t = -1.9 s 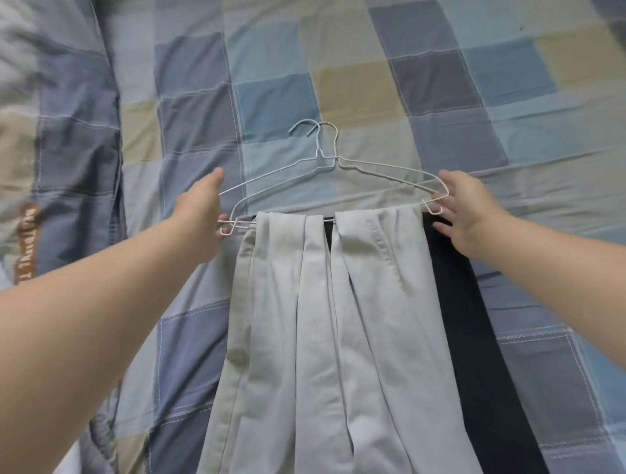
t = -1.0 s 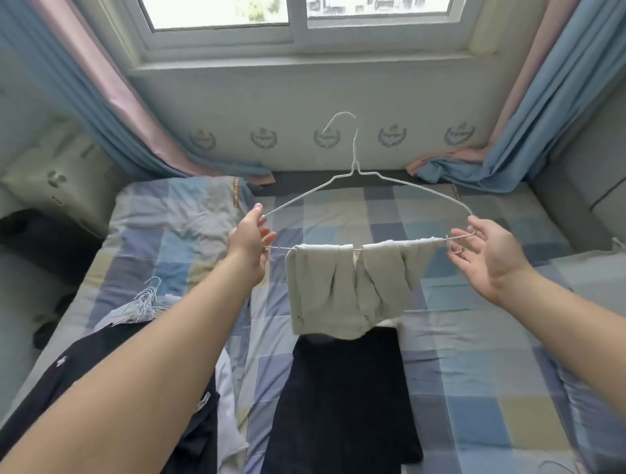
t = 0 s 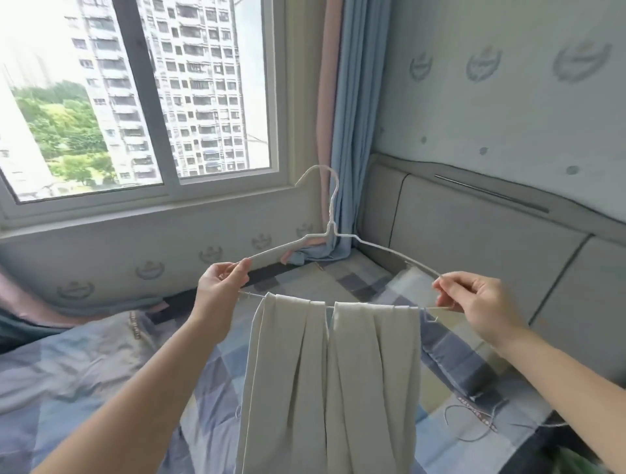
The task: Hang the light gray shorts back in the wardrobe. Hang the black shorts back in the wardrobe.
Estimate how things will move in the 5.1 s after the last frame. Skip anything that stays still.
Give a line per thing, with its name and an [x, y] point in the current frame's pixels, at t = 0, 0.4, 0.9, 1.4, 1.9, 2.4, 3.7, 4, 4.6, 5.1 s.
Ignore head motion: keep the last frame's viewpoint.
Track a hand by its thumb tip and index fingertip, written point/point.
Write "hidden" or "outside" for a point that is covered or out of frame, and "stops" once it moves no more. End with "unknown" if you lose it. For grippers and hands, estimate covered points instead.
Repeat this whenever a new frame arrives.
light gray shorts on a wire hanger: [331, 386] [420, 451] outside hidden hidden hidden hidden hidden hidden hidden
left hand: [246, 258]/[242, 266] [375, 291]/[366, 295] outside unknown
right hand: [443, 281]/[433, 290] [585, 370]/[555, 368] unknown

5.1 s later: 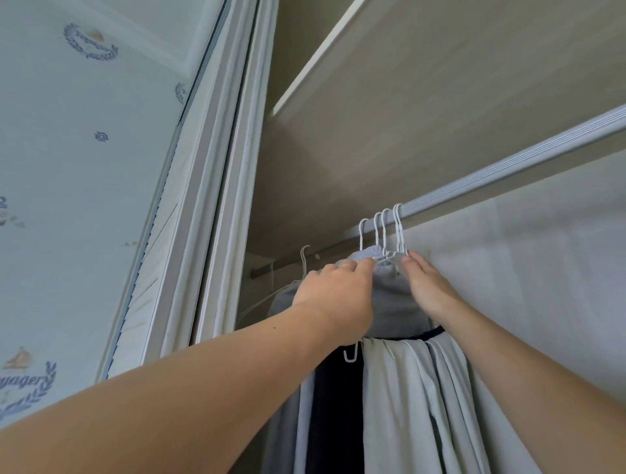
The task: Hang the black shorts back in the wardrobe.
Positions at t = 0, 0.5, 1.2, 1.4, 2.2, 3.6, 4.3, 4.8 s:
light gray shorts on a wire hanger: [419, 406] [422, 393] stops
left hand: [359, 294]/[369, 262] [160, 193]/[163, 127] unknown
right hand: [406, 253]/[406, 248] [239, 226]/[270, 170] unknown

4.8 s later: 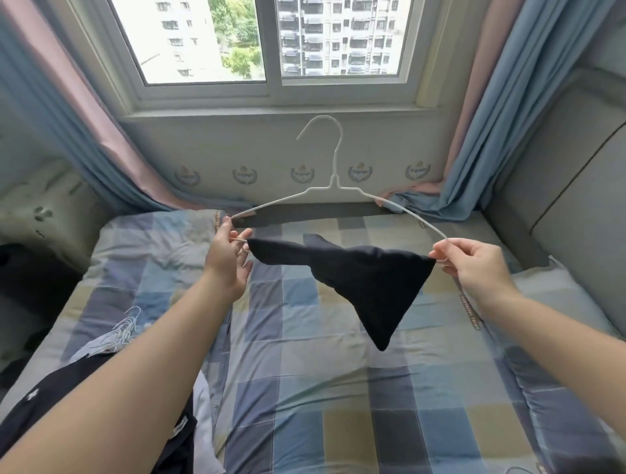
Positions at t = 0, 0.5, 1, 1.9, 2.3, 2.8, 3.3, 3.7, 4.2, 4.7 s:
black drawstring shorts on a wire hanger: [364, 276] [347, 446] outside hidden hidden hidden hidden hidden hidden hidden
left hand: [228, 219]/[238, 234] [245, 238]/[261, 258] [294, 341]/[310, 320] unknown
right hand: [439, 244]/[432, 249] [475, 285]/[463, 286] outside unknown

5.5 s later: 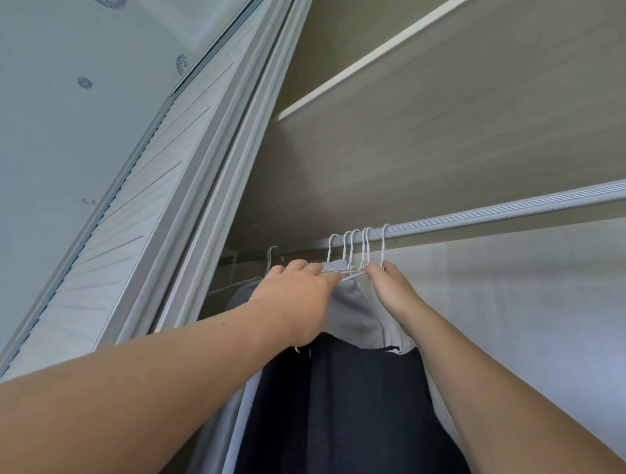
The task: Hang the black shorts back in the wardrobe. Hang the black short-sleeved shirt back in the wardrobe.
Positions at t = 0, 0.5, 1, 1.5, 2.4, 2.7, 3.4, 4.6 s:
black drawstring shorts on a wire hanger: [362, 410] [332, 420] outside stops
left hand: [312, 304]/[339, 269] [292, 315]/[324, 271] [150, 243]/[162, 172] unknown
right hand: [370, 267]/[370, 271] [352, 269]/[352, 272] [244, 216]/[281, 170] unknown

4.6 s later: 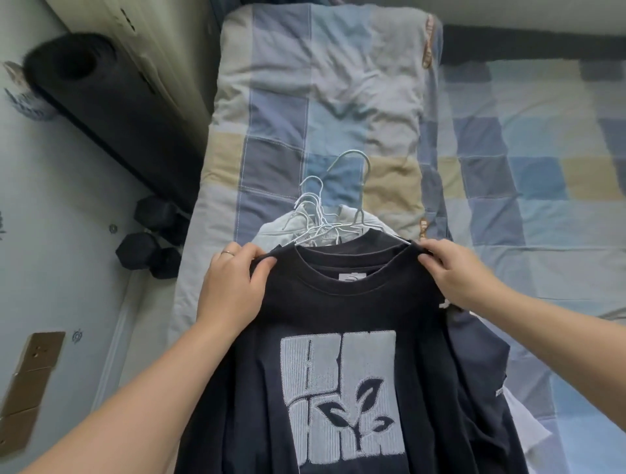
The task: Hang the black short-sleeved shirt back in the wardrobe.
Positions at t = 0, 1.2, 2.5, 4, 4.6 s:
black leaf-print T-shirt on a wire hanger: [342, 391] outside hidden hidden hidden

